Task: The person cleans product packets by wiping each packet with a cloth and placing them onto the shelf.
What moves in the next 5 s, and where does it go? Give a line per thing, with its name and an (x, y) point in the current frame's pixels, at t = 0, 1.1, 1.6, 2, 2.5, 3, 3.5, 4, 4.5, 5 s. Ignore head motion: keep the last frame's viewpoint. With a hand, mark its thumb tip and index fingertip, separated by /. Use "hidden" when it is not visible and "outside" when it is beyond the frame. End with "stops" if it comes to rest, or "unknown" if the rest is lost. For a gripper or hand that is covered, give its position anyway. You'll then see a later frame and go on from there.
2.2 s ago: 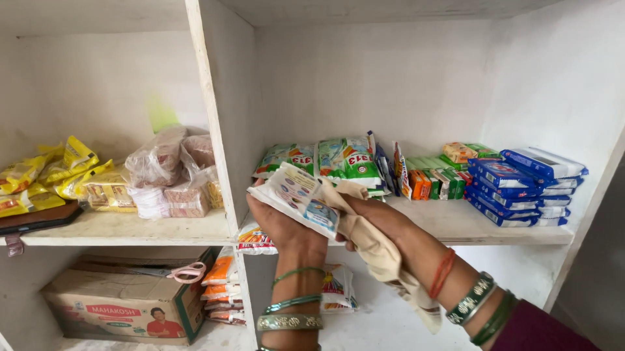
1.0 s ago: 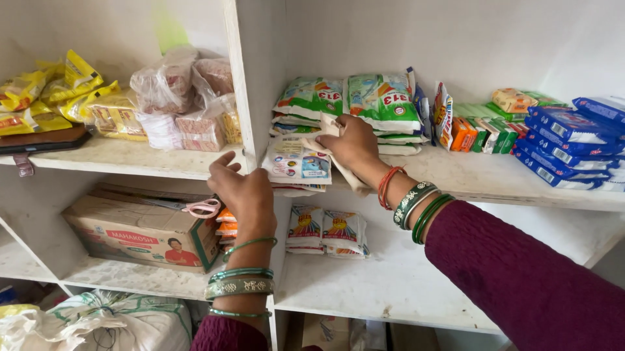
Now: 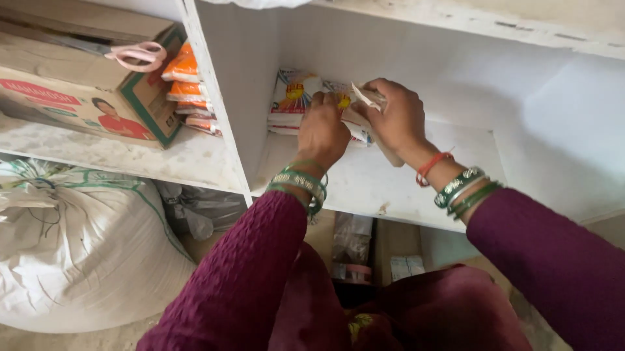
beige wiping cloth: (371, 107) (366, 137) (406, 156) (374, 196) (371, 177) (403, 136) (377, 141) (336, 176) (439, 173) (408, 175)
white detergent packet with sunburst: (342, 102) (339, 103) (350, 157) (374, 165) (358, 158) (376, 166) (376, 179) (383, 151) (385, 177) (379, 147)
left hand: (335, 121)/(336, 99) (328, 130)/(324, 126) (336, 153)/(363, 143) (344, 160)/(363, 143) (334, 144)/(368, 125) (351, 146)/(386, 135) (365, 147)/(395, 133) (351, 156)/(375, 136) (372, 160)/(399, 152) (346, 150)/(375, 140)
right hand: (354, 106)/(363, 88) (352, 120)/(354, 108) (396, 127)/(397, 120) (332, 187)/(331, 148) (354, 167)/(355, 134) (389, 131)/(398, 105) (368, 136)/(361, 107) (326, 182)/(311, 151) (401, 135)/(405, 149) (393, 175)/(408, 159)

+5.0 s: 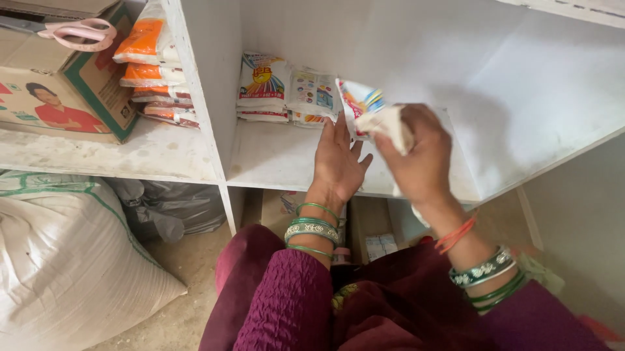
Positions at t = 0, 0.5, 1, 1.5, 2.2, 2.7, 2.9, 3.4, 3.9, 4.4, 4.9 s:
beige wiping cloth: (391, 132) (334, 132) (345, 159) (336, 129) (323, 126) (384, 179) (342, 149) outside outside outside outside
white detergent packet with sunburst: (361, 107) (340, 113) (335, 116) (333, 117) (348, 117) (346, 135) (378, 136) (497, 53) outside outside outside
left hand: (325, 121)/(351, 112) (326, 115)/(353, 97) (328, 115)/(347, 103) (321, 121)/(342, 105) (318, 120)/(336, 104) (329, 128)/(360, 113) (338, 135)/(373, 123) outside outside outside outside
right hand: (377, 133)/(390, 116) (327, 120)/(324, 89) (338, 126)/(327, 92) (325, 137)/(329, 109) (329, 150)/(316, 119) (380, 146)/(365, 117) (354, 177)/(331, 146) outside unknown

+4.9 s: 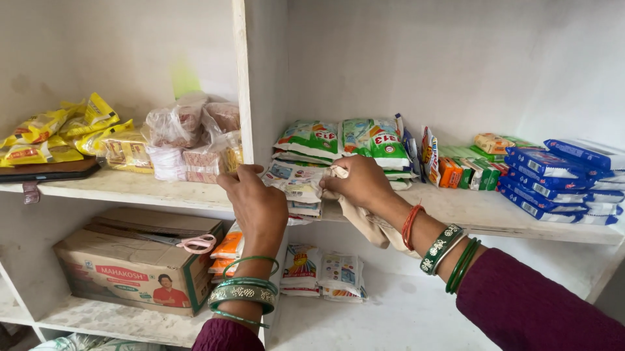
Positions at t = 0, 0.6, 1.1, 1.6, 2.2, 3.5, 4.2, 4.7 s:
beige wiping cloth: (363, 214) (396, 300) (386, 315) (362, 292) (362, 303) outside outside outside
white detergent packet with sunburst: (342, 272) (343, 272) (344, 272) (334, 259) (333, 262) (387, 306) (413, 335) (390, 329)
left hand: (264, 193)/(255, 172) (348, 248)/(353, 239) (347, 279)/(340, 265) (338, 273)/(330, 264) (327, 281)/(332, 278) (350, 306)/(379, 290) (374, 334)/(401, 315) (374, 334)/(395, 317)
right hand: (322, 184)/(332, 183) (359, 260)/(356, 258) (364, 284)/(357, 280) (342, 275)/(342, 263) (342, 278)/(345, 271) (369, 324)/(367, 292) outside/(364, 333) outside/(384, 326)

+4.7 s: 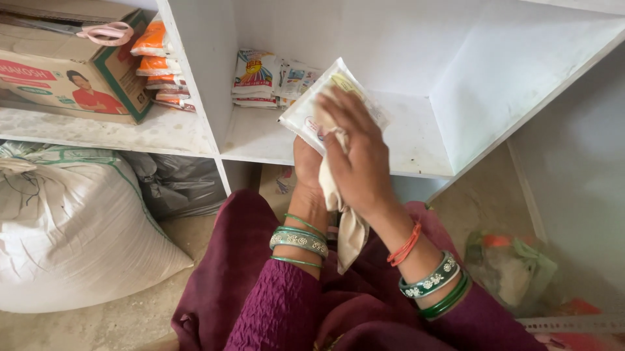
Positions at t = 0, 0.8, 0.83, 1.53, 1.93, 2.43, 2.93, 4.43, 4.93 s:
beige wiping cloth: (335, 180) (328, 168) (331, 163) (417, 160) (377, 149) (326, 163) (310, 166) (480, 66) outside
white detergent packet with sunburst: (330, 109) (356, 106) (355, 107) (345, 140) (347, 103) (306, 132) (311, 110) outside outside
left hand: (312, 116)/(338, 96) (313, 116)/(346, 102) (315, 115)/(349, 103) (306, 110)/(349, 104) (306, 119)/(331, 105) (301, 118)/(331, 101) (284, 104)/(309, 91) outside outside
right hand: (330, 129)/(322, 97) (310, 120)/(294, 94) (309, 114)/(293, 90) (382, 113)/(375, 115) (358, 105)/(367, 98) (296, 114)/(290, 95) (294, 134)/(290, 99) outside outside

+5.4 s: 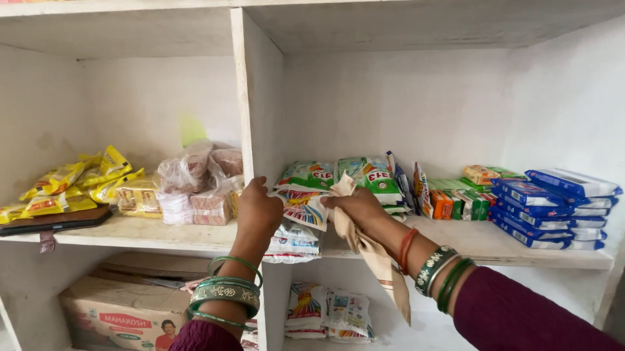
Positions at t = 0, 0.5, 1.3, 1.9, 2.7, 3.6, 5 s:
beige wiping cloth: (369, 244) (363, 255) (386, 312) outside (366, 342) outside outside
white detergent packet with sunburst: (303, 207) (298, 217) (292, 224) stops
white detergent packet with sunburst: (347, 312) (347, 312) (347, 312) (347, 312) (334, 301) (344, 326) outside
left hand: (272, 200)/(264, 175) (273, 220)/(272, 222) (349, 261)/(360, 248) (343, 311)/(341, 295) (338, 316)/(334, 309) (331, 320)/(347, 307) outside
right hand: (323, 198)/(325, 200) (313, 214)/(322, 214) (358, 262)/(356, 259) (365, 318)/(366, 319) (348, 319)/(348, 301) (373, 324)/(371, 319) outside

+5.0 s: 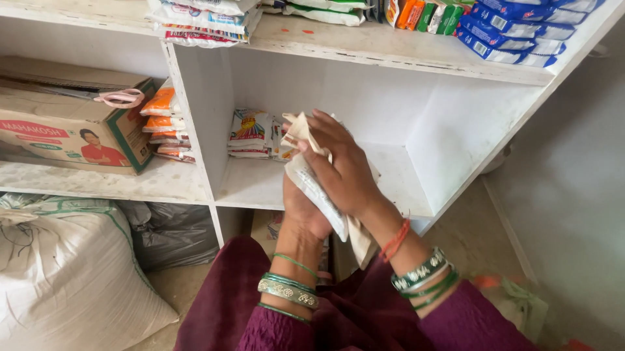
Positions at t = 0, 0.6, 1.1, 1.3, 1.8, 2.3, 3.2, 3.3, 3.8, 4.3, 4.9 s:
beige wiping cloth: (317, 151) (334, 158) (386, 160) (368, 146) (302, 166) (280, 182) (278, 170) (284, 140) (391, 143) (431, 65) (300, 26)
white detergent packet with sunburst: (320, 190) (326, 189) (325, 174) (318, 144) (303, 178) (300, 157) (303, 158) (306, 177) (292, 4) outside outside
left hand: (300, 148)/(327, 136) (304, 144)/(339, 136) (280, 153)/(321, 138) (287, 153)/(322, 133) (283, 157)/(310, 139) (281, 165)/(300, 145) (290, 154)/(312, 144) (296, 147)/(317, 136) (234, 65)/(304, 36) outside outside
right hand: (301, 144)/(290, 125) (315, 125)/(313, 120) (349, 126)/(345, 117) (330, 116)/(334, 104) (280, 148)/(279, 127) (271, 188)/(259, 162) (265, 183)/(246, 149) (282, 148)/(263, 118) (360, 72)/(362, 74) outside/(367, 4) outside

